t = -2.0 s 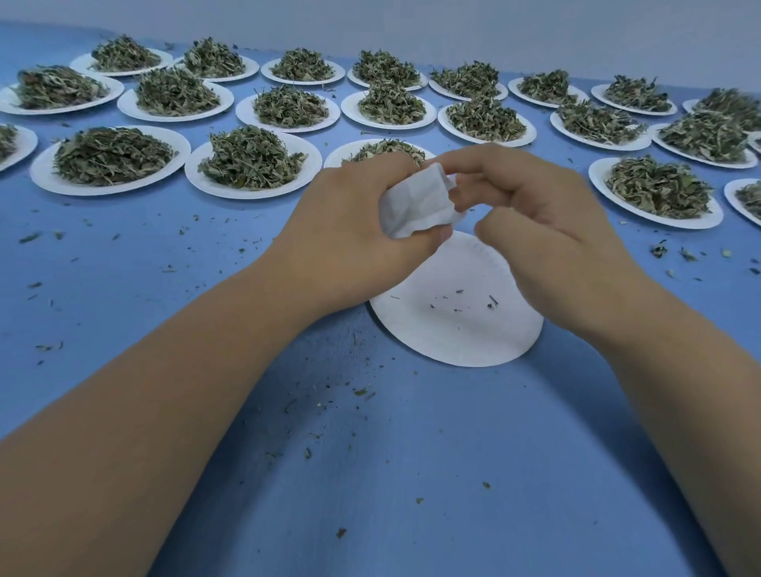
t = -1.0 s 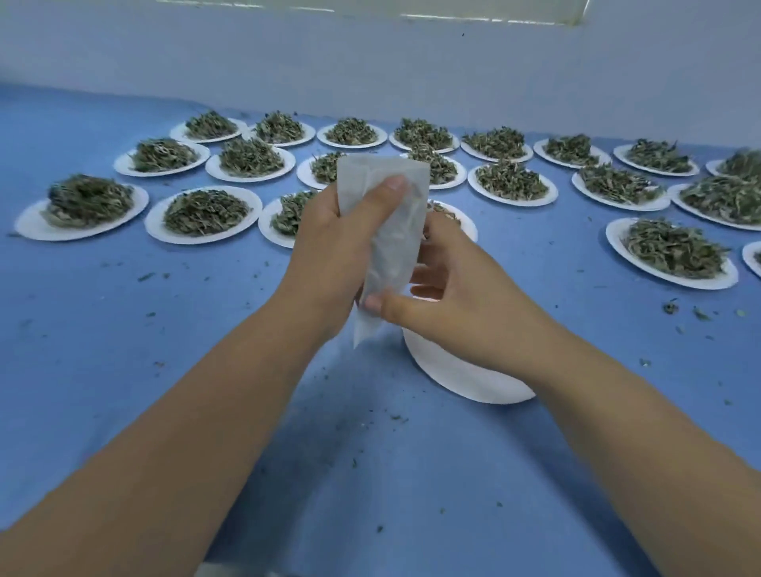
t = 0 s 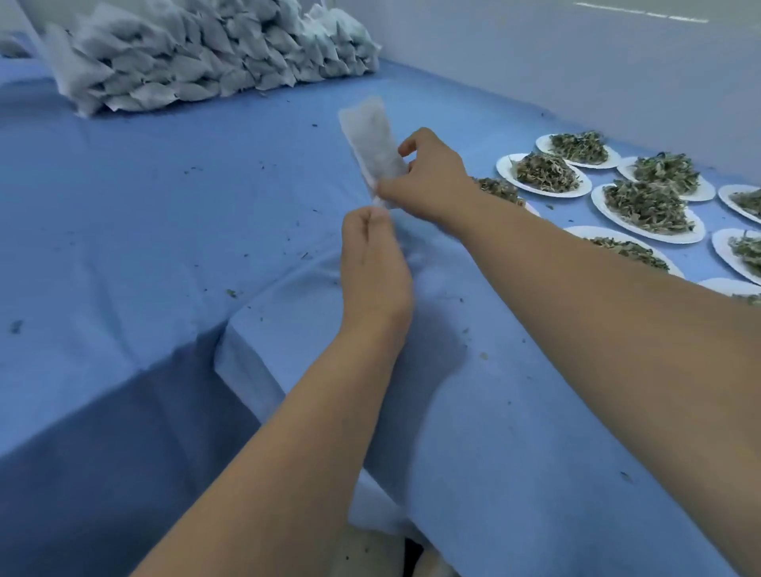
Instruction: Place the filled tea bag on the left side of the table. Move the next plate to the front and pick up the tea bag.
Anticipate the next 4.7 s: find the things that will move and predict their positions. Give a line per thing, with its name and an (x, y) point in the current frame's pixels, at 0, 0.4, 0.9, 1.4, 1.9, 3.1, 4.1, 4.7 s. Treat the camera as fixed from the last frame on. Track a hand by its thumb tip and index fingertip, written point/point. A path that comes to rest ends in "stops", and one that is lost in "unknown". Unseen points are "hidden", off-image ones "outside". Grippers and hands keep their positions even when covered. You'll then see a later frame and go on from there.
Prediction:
white filter tea bag: (372, 145) (352, 179) (357, 189) (357, 189) hidden hidden hidden hidden
left hand: (377, 211)/(392, 214) (384, 220)/(396, 217) (538, 250)/(539, 250) outside outside outside unknown
right hand: (380, 186)/(398, 161) (373, 199)/(390, 171) (656, 250)/(679, 224) outside outside outside unknown

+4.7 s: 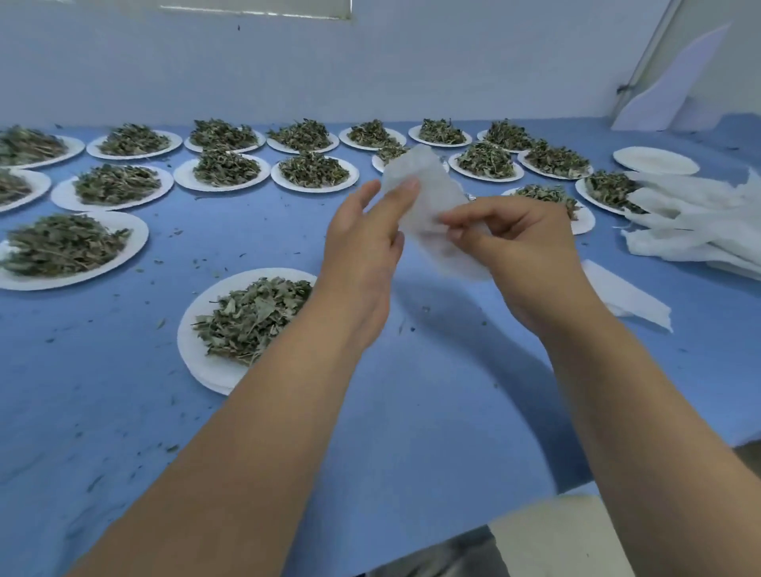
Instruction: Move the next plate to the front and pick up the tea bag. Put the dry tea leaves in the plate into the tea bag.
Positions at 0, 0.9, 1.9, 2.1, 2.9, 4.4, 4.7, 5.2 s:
white filter tea bag: (435, 212) (126, 213) (177, 231) (172, 231) (158, 260) (157, 257) (134, 258) (133, 261)
left hand: (418, 190)/(396, 187) (134, 201)/(109, 160) (158, 219)/(178, 214) (161, 227)/(163, 198) (181, 285)/(183, 202) (193, 305)/(150, 154) (164, 290)/(140, 152) (159, 282)/(158, 235)
right hand: (452, 234)/(441, 215) (179, 209)/(153, 171) (186, 257)/(179, 239) (186, 250)/(176, 231) (174, 296)/(173, 300) (170, 284)/(142, 304) (157, 297)/(126, 319) (184, 263)/(139, 256)

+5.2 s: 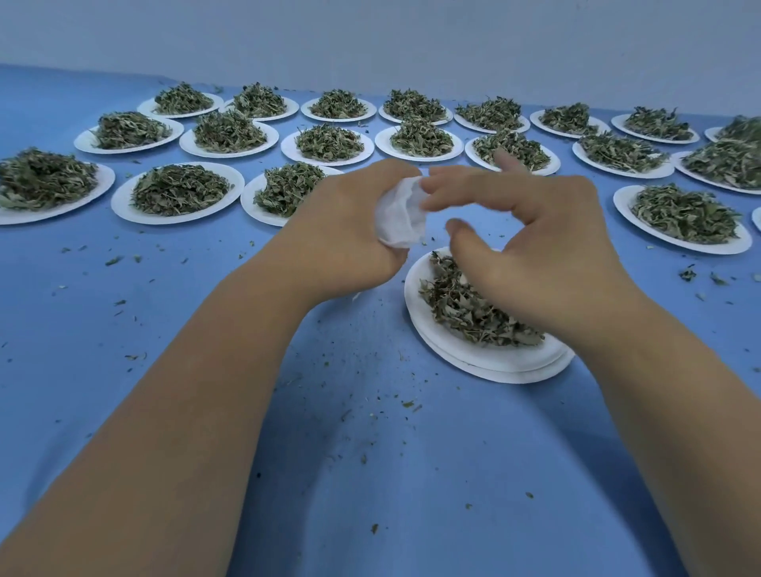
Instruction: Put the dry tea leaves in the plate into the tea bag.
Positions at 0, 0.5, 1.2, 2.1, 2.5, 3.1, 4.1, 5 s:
white filter tea bag: (401, 214) (411, 222) (413, 228) (414, 251) (427, 260) (448, 265) stops
heap of dry tea leaves: (472, 305) (472, 305) (472, 305) (478, 299) (498, 295) (499, 301) (504, 296) (505, 293)
left hand: (403, 239)/(422, 192) (422, 251)/(429, 200) (438, 241)/(440, 214) (381, 266)/(422, 224) (402, 268)/(429, 228) (431, 271)/(441, 245) (442, 272)/(461, 235) (444, 274)/(474, 205)
right hand: (456, 225)/(426, 209) (470, 226)/(454, 214) (435, 260)/(429, 271) (468, 317)/(450, 274) (501, 269)/(487, 254) (495, 267)/(464, 251) (473, 258)/(483, 237) (493, 267)/(465, 240)

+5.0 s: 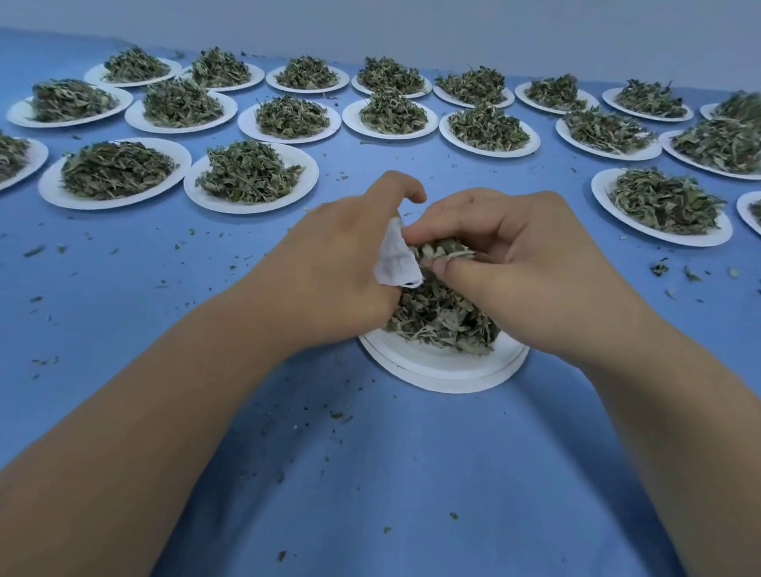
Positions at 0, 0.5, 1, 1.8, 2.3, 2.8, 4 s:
white filter tea bag: (396, 256) (396, 260) (398, 263) (400, 260) (349, 227) (317, 256) (388, 261)
heap of dry tea leaves: (441, 297) (437, 306) (437, 305) (438, 313) (430, 298) (424, 295) (443, 272)
left hand: (388, 271)/(420, 194) (395, 277)/(429, 192) (394, 274)/(432, 189) (395, 273)/(438, 179) (346, 241)/(373, 157) (317, 281)/(298, 264) (377, 261)/(377, 233)
right hand: (438, 265)/(401, 236) (414, 255)/(417, 248) (417, 253)/(409, 251) (408, 247)/(412, 234) (424, 338)/(399, 278) (421, 318)/(400, 269) (445, 248)/(444, 227)

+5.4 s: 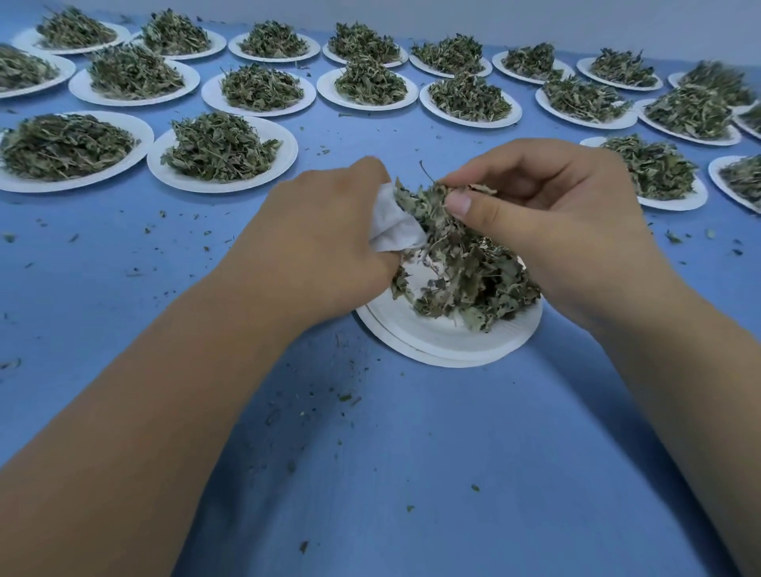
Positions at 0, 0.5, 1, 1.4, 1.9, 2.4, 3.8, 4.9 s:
white filter tea bag: (394, 221) (399, 222) (391, 224) (407, 242) (409, 247) (427, 256) (459, 197) (418, 198)
heap of dry tea leaves: (461, 256) (458, 269) (452, 279) (460, 286) (463, 293) (477, 299) (475, 294) (455, 296)
left hand: (405, 223)/(377, 199) (405, 241)/(375, 232) (396, 243)/(380, 235) (418, 250)/(406, 230) (405, 253)/(428, 191) (414, 253)/(494, 118) (459, 222)/(428, 183) (406, 172)/(406, 153)
right hand: (444, 206)/(446, 187) (436, 215)/(435, 191) (422, 258)/(403, 221) (424, 242)/(430, 222) (426, 242)/(428, 211) (429, 250)/(437, 176) (455, 218)/(467, 201) (420, 223)/(440, 211)

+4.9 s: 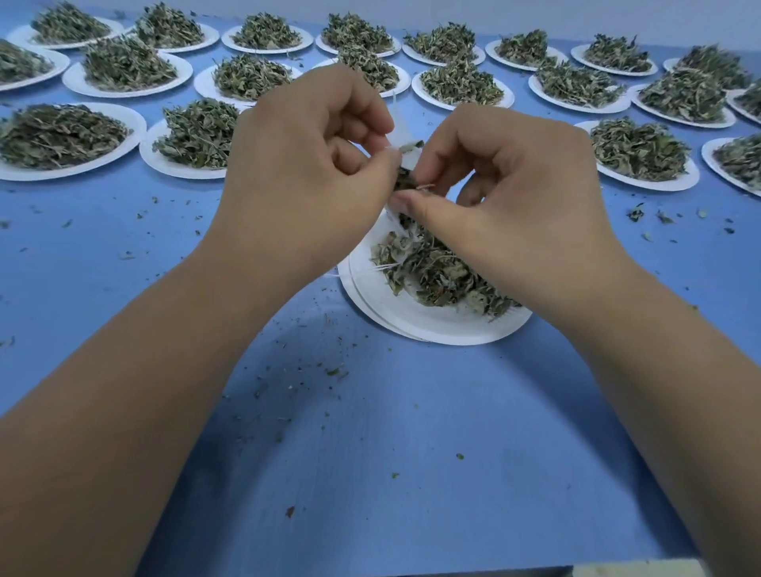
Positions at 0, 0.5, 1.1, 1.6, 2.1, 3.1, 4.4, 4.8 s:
white filter tea bag: (402, 173) (409, 187) (402, 188) (400, 185) (393, 180) (397, 183) (298, 63) (306, 53)
heap of dry tea leaves: (438, 268) (439, 267) (436, 268) (434, 267) (430, 270) (420, 273) (401, 257) (401, 257)
left hand: (389, 147)/(388, 127) (399, 158)/(405, 134) (389, 154)/(398, 120) (379, 153)/(391, 125) (372, 145)/(384, 120) (382, 152)/(389, 125) (374, 103)/outside (388, 163)/outside
right hand: (404, 199)/(424, 186) (418, 188)/(436, 179) (413, 188)/(416, 182) (432, 167)/(424, 171) (430, 200)/(408, 199) (408, 203)/(392, 204) (338, 91)/(337, 92) (296, 89)/(285, 82)

